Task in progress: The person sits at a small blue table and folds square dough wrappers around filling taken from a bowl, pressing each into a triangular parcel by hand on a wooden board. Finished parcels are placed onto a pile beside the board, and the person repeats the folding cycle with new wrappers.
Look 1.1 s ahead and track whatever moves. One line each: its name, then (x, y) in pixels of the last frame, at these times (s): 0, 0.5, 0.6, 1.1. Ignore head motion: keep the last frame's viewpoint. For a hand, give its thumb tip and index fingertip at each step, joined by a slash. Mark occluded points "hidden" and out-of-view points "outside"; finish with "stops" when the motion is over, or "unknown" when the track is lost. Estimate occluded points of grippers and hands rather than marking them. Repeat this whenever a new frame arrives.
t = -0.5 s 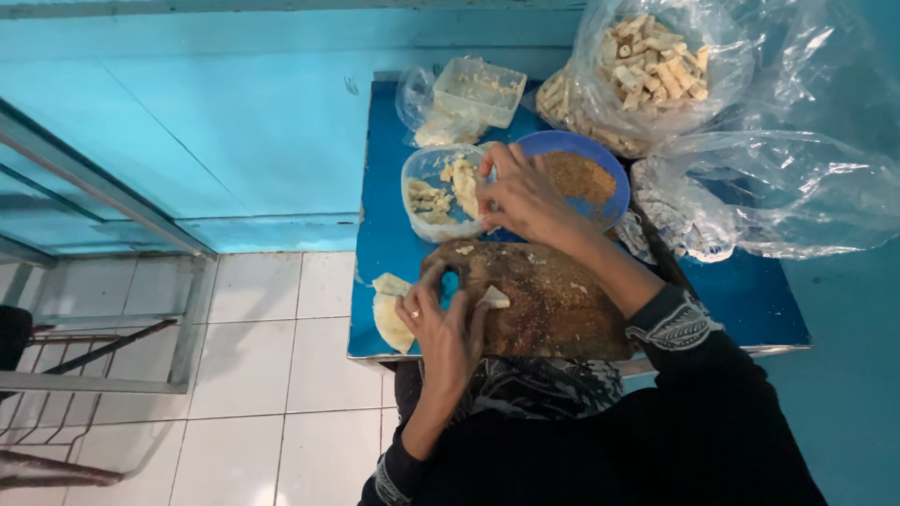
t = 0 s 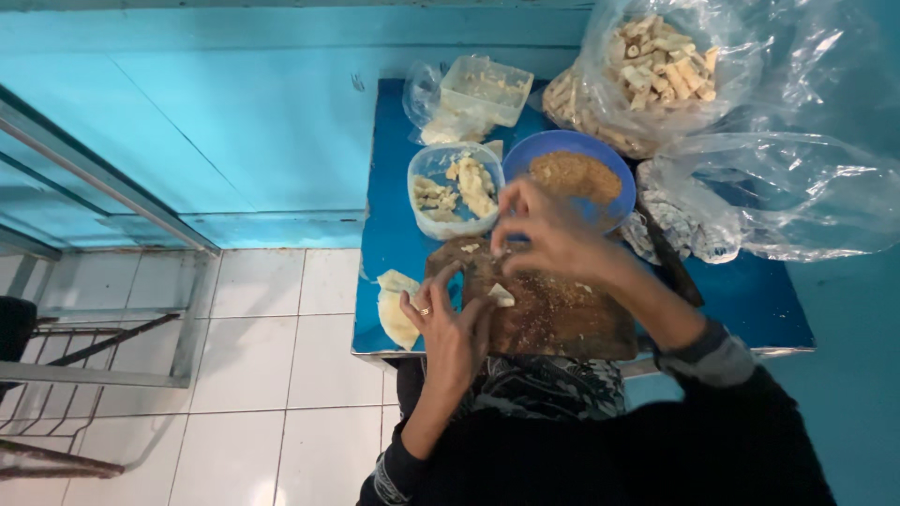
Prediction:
left hand: (486, 311)/(485, 303) (488, 312)/(488, 300) (486, 309)/(490, 296) (487, 295)/(487, 281)
right hand: (506, 275)/(506, 251) (545, 293)/(515, 279) (546, 260)/(512, 252) (481, 231)/(492, 218)

